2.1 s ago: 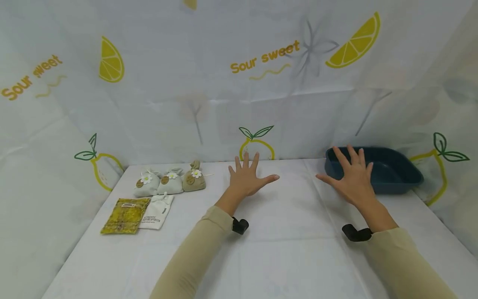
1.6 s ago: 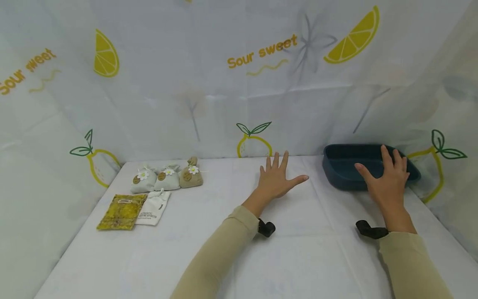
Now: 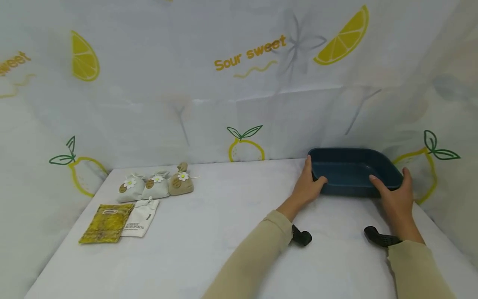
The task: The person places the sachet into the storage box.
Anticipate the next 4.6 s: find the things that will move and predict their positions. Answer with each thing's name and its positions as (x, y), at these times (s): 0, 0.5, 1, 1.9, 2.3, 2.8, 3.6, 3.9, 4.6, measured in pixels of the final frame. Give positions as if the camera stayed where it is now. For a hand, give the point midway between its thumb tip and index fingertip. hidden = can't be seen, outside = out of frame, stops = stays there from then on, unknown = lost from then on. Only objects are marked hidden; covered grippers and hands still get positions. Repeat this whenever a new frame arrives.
dark blue storage box: (353, 172) (332, 171) (312, 171) (278, 173) (264, 174) (252, 174) stops
left hand: (323, 165) (302, 166) (282, 167) (248, 171) (234, 172) (221, 172) (207, 170) (203, 172) (204, 179)
right hand: (398, 173) (372, 171) (350, 170) (313, 172) (297, 173) (285, 173) unknown

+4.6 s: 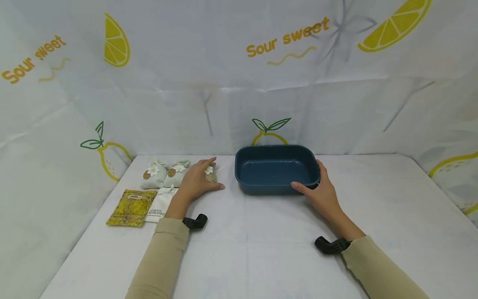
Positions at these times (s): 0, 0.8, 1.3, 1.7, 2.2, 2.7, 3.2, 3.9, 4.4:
tan sachet with daisy: (208, 174) (208, 172) (217, 167) (231, 162) (256, 164) (256, 165) (257, 169) stops
left hand: (225, 172) (221, 173) (231, 168) (246, 161) (269, 163) (272, 166) (272, 170) (271, 170) (271, 174)

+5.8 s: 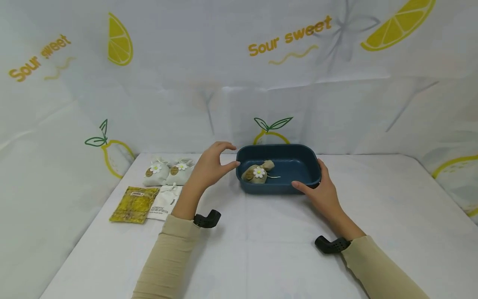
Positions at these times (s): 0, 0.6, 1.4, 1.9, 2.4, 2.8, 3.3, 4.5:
pale gray sachet with daisy: (180, 174) (180, 174) (180, 174) (180, 174) (185, 171) (184, 170) (187, 159) (249, 140)
left hand: (242, 156) (211, 155) (203, 169) (199, 171) (197, 170) (197, 169) (200, 158) (263, 140)

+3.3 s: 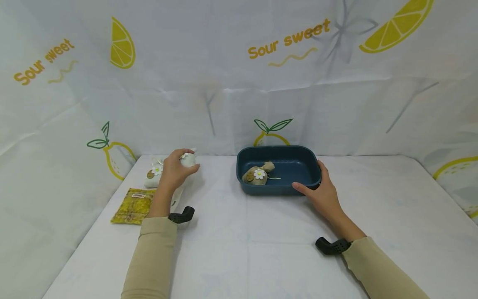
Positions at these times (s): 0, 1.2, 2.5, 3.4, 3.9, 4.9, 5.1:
pale gray sachet with daisy: (187, 160) (248, 141) (286, 168) (286, 175) (283, 175) (278, 175) (278, 175)
left hand: (201, 159) (263, 142) (300, 171) (297, 176) (290, 173) (277, 165) (268, 163)

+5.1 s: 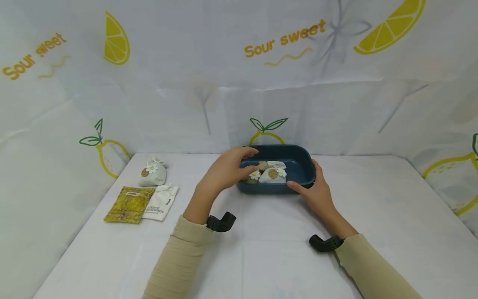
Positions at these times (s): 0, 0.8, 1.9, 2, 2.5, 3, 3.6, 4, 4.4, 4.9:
flat white sachet with printed text: (161, 203) (161, 203) (161, 203) (168, 202) (178, 196) (178, 200) (176, 201) (174, 203) (176, 197) (192, 185)
left hand: (263, 162) (193, 177) (186, 202) (190, 201) (196, 190) (194, 201) (193, 200) (192, 199) (193, 190) (209, 176)

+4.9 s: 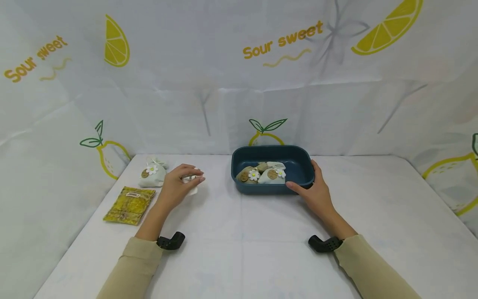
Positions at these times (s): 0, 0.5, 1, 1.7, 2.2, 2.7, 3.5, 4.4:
flat white sachet with printed text: (190, 185) (222, 169) (249, 162) (255, 165) (256, 167) (255, 168) (247, 167) (247, 167)
left hand: (208, 177) (240, 164) (266, 155) (270, 161) (270, 163) (269, 167) (227, 159) (179, 155)

